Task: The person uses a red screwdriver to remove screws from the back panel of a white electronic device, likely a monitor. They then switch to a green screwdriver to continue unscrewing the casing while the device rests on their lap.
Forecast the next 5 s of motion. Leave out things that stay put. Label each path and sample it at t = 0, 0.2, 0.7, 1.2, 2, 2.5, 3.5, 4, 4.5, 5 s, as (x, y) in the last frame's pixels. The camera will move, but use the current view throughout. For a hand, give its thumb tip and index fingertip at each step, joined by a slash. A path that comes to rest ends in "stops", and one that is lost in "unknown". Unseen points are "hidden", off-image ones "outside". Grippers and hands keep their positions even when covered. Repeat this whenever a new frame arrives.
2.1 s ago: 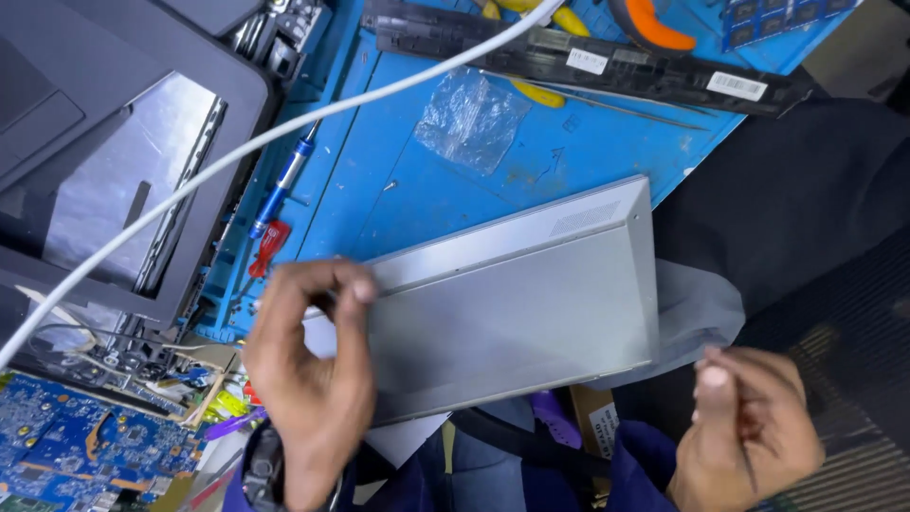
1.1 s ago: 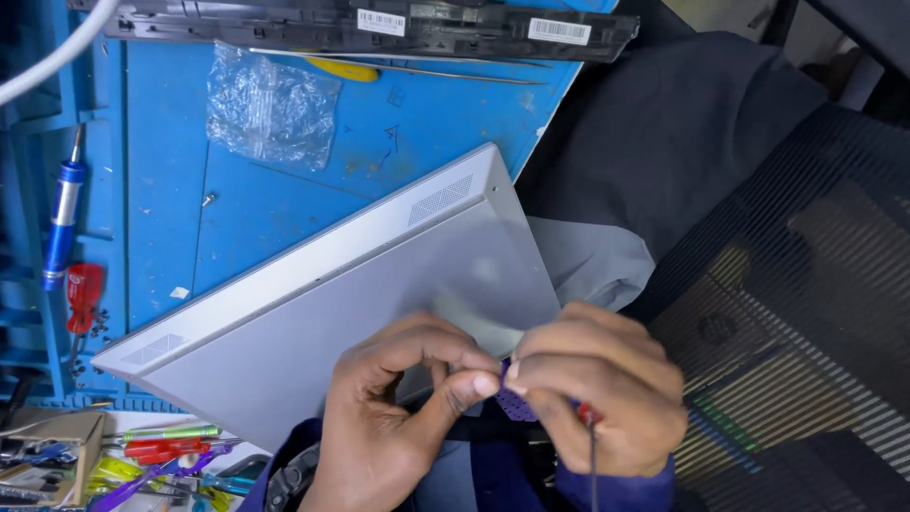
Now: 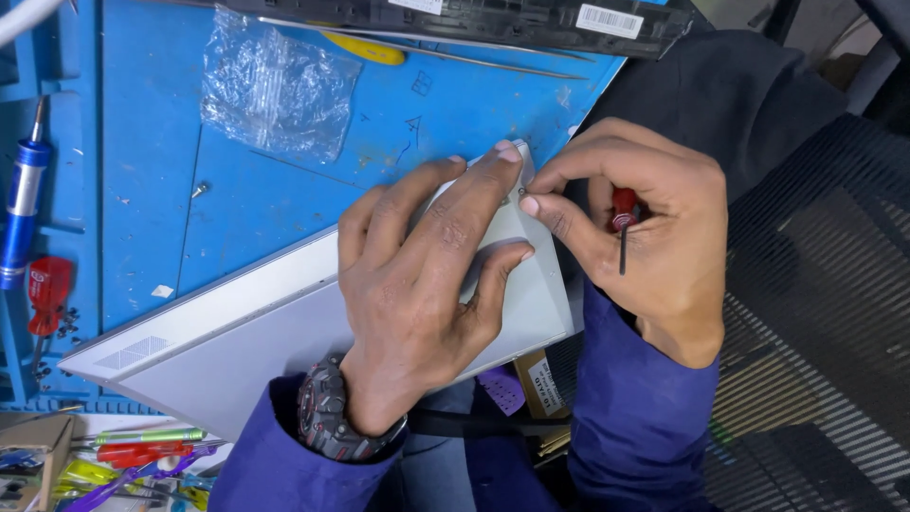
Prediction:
silver laptop: (348, 302) (344, 303) (341, 307) (334, 308) (328, 311) (326, 312) (319, 315) stops
red screwdriver: (624, 220) (621, 234) (609, 267) (663, 260) (619, 225) (621, 210) (629, 231) (615, 232) (610, 218) (622, 231)
right hand: (518, 194)/(531, 190) (523, 200)/(535, 187) (531, 211)/(537, 199) (641, 249)/(670, 221) (638, 205)/(608, 202) (611, 229)/(625, 185) (617, 253)/(665, 217) (610, 243)/(644, 219) (590, 240)/(631, 210) (589, 233)/(631, 233)

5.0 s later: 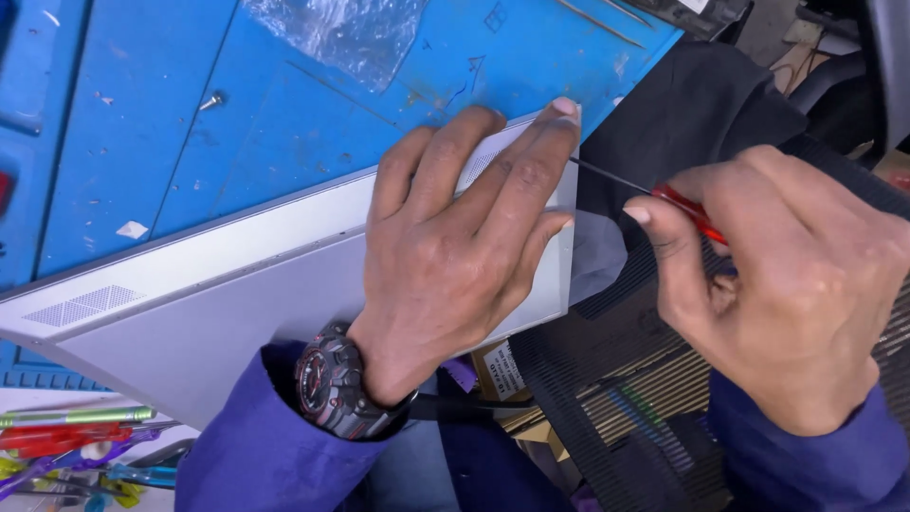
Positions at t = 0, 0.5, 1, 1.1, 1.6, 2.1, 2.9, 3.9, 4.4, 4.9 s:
silver laptop: (321, 276) (326, 281) (413, 292) (439, 273) (443, 269) (433, 265) (367, 287) (294, 355) (297, 346) (303, 346)
red screwdriver: (668, 199) (650, 116) (597, 268) (593, 305) (559, 322) (549, 308) (557, 310) (248, 175) (236, 200) (247, 210)
left hand: (574, 213)/(573, 135) (573, 210)/(566, 121) (549, 205)/(523, 136) (523, 198)/(499, 134) (473, 174)/(496, 140) (477, 189)/(501, 143) (332, 407)/(291, 377) (272, 422)/(283, 375) (291, 412)/(282, 371) (305, 404)/(279, 374)
right hand: (640, 198)/(669, 204) (695, 124)/(671, 117) (615, 236)/(570, 230) (606, 273)/(557, 268) (570, 295)/(537, 288) (556, 288)/(534, 280) (557, 298)/(551, 276) (37, 241)/(27, 273) (42, 219)/(36, 247) outside/(3, 238)

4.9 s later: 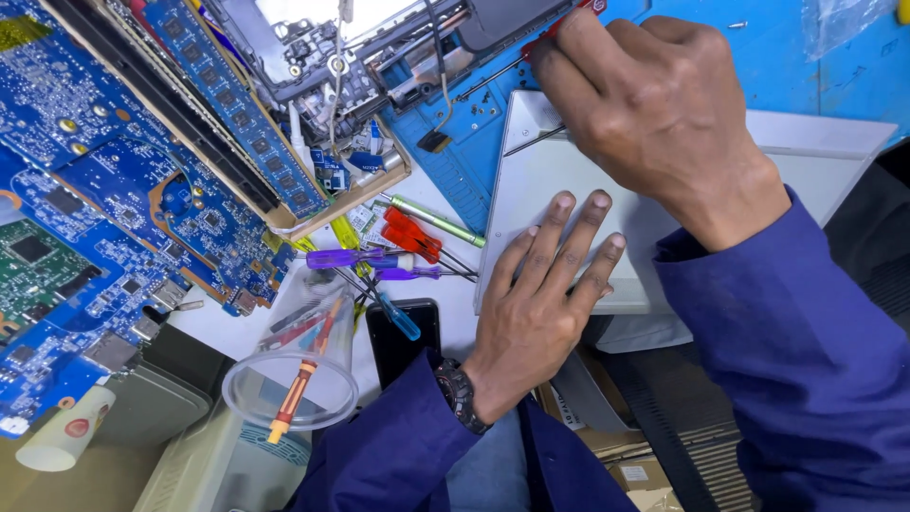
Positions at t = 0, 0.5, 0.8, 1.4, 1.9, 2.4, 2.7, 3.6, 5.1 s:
silver laptop: (668, 210) (673, 217) (703, 208) (809, 173) (770, 168) (774, 175) (756, 183) (633, 225) (666, 209)
red screwdriver: (547, 135) (896, 252) outside (860, 221) (884, 226) outside (871, 145) (815, 44) (815, 44)
green screwdriver: (434, 220) (434, 220) (434, 220) (434, 220) (434, 220) (434, 220) (434, 220) (434, 220) outside
tiny screw: hidden hidden outside (904, 156) hidden hidden hidden hidden hidden
left hand: (612, 274)/(623, 233) (611, 290)/(638, 239) (690, 293)/(692, 242) (906, 188)/outside (887, 187)/outside (898, 191)/outside outside (799, 218)/(864, 152) (843, 194)/(895, 156)
right hand: (555, 35)/(546, 48) (901, 236)/(884, 238) outside outside/(889, 159) outside outside outside (596, 68)/(605, 65) outside

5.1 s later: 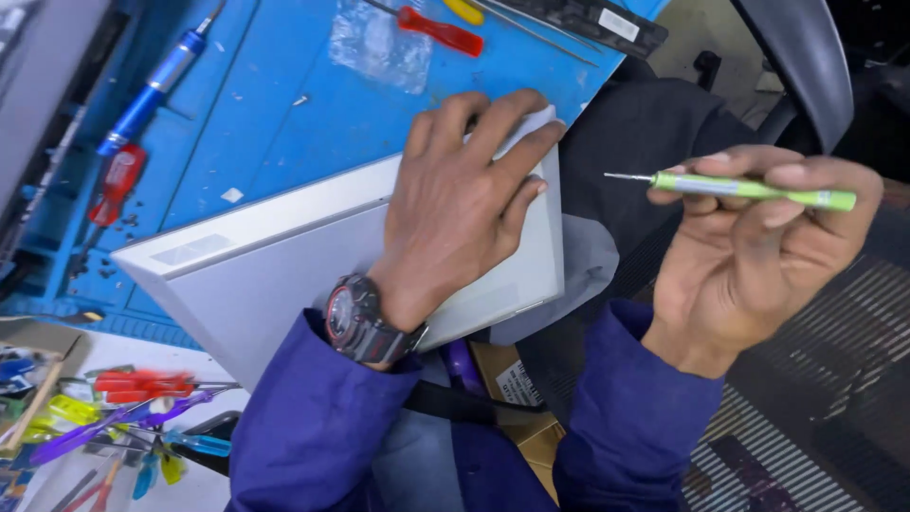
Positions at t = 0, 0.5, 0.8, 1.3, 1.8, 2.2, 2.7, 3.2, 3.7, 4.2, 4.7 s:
silver laptop: (363, 259) (363, 243) (362, 244) (359, 241) (358, 242) (360, 239) (358, 239) (357, 239) (355, 239) stops
green screwdriver: (739, 188) (653, 129) (644, 125) (641, 126) (611, 138) (609, 142) (623, 145) (639, 147) (618, 140) (635, 144) (615, 135)
left hand: (544, 173)/(557, 125) (543, 163)/(554, 127) (544, 165)/(554, 124) (546, 164)/(556, 127) (555, 160)/(562, 123) (554, 156)/(566, 119) (553, 151)/(563, 119) (548, 147)/(565, 107) (552, 151)/(562, 99) (547, 165)/(557, 97) (547, 162)/(557, 97)
right hand: (768, 203)/(764, 179) (685, 132)/(672, 118) (669, 126)/(660, 111) (653, 125)/(662, 113) (621, 133)/(627, 119) (619, 148)/(630, 128) (618, 151)/(640, 138) (640, 155)/(662, 136) (625, 142)/(668, 147) (627, 150)/(658, 129) (617, 134)/(658, 142)

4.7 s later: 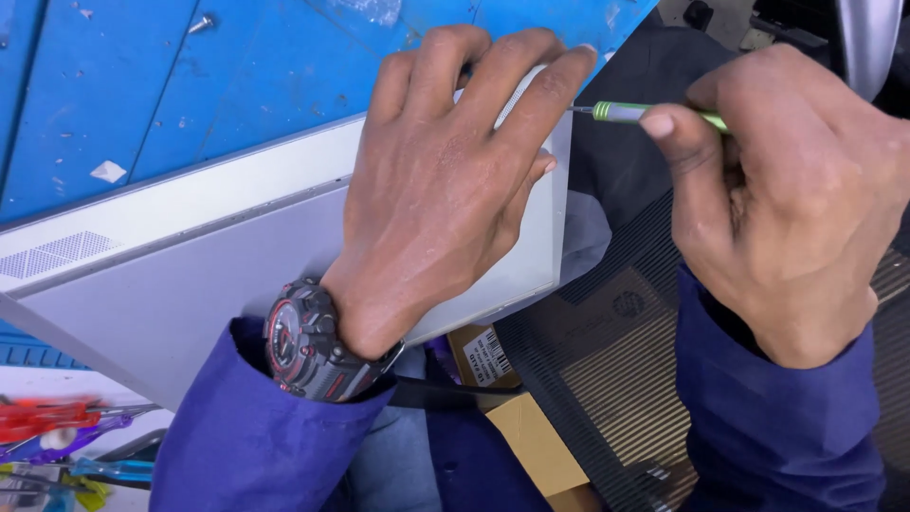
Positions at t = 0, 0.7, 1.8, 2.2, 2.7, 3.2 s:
silver laptop: (301, 245) (333, 326) (415, 406) outside outside outside
green screwdriver: (647, 114) (504, 99) (301, 130) stops
left hand: (553, 142)/(580, 59) (445, 288)/(451, 233) (175, 511)/(182, 449) outside unknown
right hand: (656, 115)/(697, 123) (562, 122)/(545, 77) (616, 304)/(594, 296) outside/(661, 481) outside outside

